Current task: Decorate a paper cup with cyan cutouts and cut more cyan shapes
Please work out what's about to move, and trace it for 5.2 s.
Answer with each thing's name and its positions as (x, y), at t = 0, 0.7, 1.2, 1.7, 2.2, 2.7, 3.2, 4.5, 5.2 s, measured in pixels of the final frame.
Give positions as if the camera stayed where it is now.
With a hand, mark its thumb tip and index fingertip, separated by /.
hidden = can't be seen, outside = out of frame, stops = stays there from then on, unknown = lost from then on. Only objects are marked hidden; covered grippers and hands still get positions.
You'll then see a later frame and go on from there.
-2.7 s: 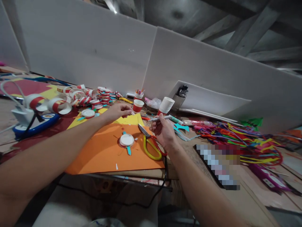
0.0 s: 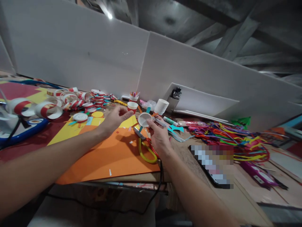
white paper cup base with cyan and orange strips: (144, 119) (135, 122) (137, 122) (138, 123) (139, 123) stops
grey-white marker pen: (160, 122) (159, 121) (154, 124) (153, 125) (152, 126) stops
left hand: (134, 112)/(130, 113) (136, 118)/(135, 122) (136, 119)/(138, 120) (135, 120)/(138, 121) (137, 121)/(138, 122) (137, 122)/(139, 123) stops
right hand: (148, 120)/(154, 117) (155, 116)/(149, 114) (148, 120)/(146, 118) (146, 121)/(145, 121) (144, 122)/(143, 122) stops

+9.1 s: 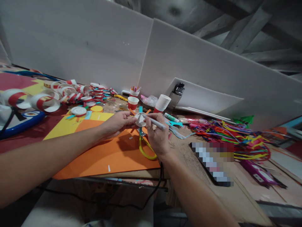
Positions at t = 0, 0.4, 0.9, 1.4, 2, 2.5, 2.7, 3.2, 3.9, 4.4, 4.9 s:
white paper cup base with cyan and orange strips: (141, 119) (141, 119) (140, 119) (140, 118) (140, 118) (140, 117) (140, 116) (139, 115) stops
left hand: (139, 118)/(140, 118) (139, 118)/(141, 118) (139, 118)/(141, 117) (138, 118)/(141, 117) (137, 117)/(140, 116) (137, 116)/(140, 115) (137, 115)/(140, 114) (136, 114)/(139, 113) (136, 113)/(137, 112) stops

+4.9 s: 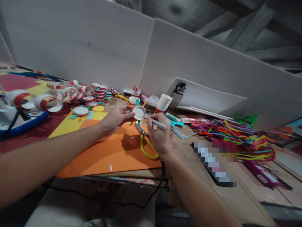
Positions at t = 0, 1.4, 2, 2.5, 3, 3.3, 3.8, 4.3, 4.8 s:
white paper cup base with cyan and orange strips: (139, 113) (139, 114) (141, 116) (142, 119) stops
left hand: (137, 113)/(138, 110) (138, 114)/(139, 110) (137, 114)/(139, 115) (139, 117)/(142, 118) stops

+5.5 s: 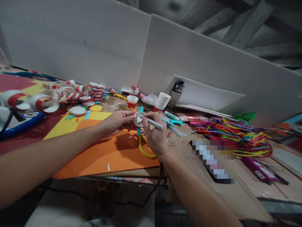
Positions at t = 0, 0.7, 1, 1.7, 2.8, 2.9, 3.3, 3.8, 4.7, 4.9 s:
grey-white marker pen: (152, 122) (152, 123) (152, 123) (152, 122) (152, 124) (152, 124) (153, 124) (153, 125) (156, 125) (161, 122)
right hand: (143, 118)/(143, 119) (142, 119)/(142, 121) (142, 120)/(142, 121) (143, 119)/(142, 120) (142, 121)/(142, 124) (142, 121)/(143, 124) (142, 121)/(143, 125) (143, 123)/(144, 126) (146, 122)/(146, 127) (151, 118)/(149, 119)

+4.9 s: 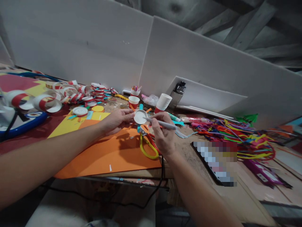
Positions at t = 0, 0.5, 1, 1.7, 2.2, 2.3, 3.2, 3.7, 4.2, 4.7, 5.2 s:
grey-white marker pen: (162, 124) (158, 118) (159, 120) (155, 120) (165, 120) (165, 119) (154, 123) (153, 125) stops
left hand: (136, 114)/(140, 115) (135, 115)/(137, 112) (136, 116)/(138, 115) (136, 116)/(138, 116) (135, 115)/(136, 117) (136, 116)/(137, 118) (137, 117)/(139, 119) (138, 118)/(141, 120) (138, 119)/(140, 119) (138, 118)/(141, 122) (138, 119)/(141, 122)
right hand: (153, 119)/(151, 120) (151, 113)/(152, 111) (145, 117)/(150, 113) (144, 118)/(148, 114) (158, 112)/(156, 115) (158, 112)/(156, 113) (146, 117)/(146, 117) (144, 119)/(144, 119) (144, 120)/(143, 119) stops

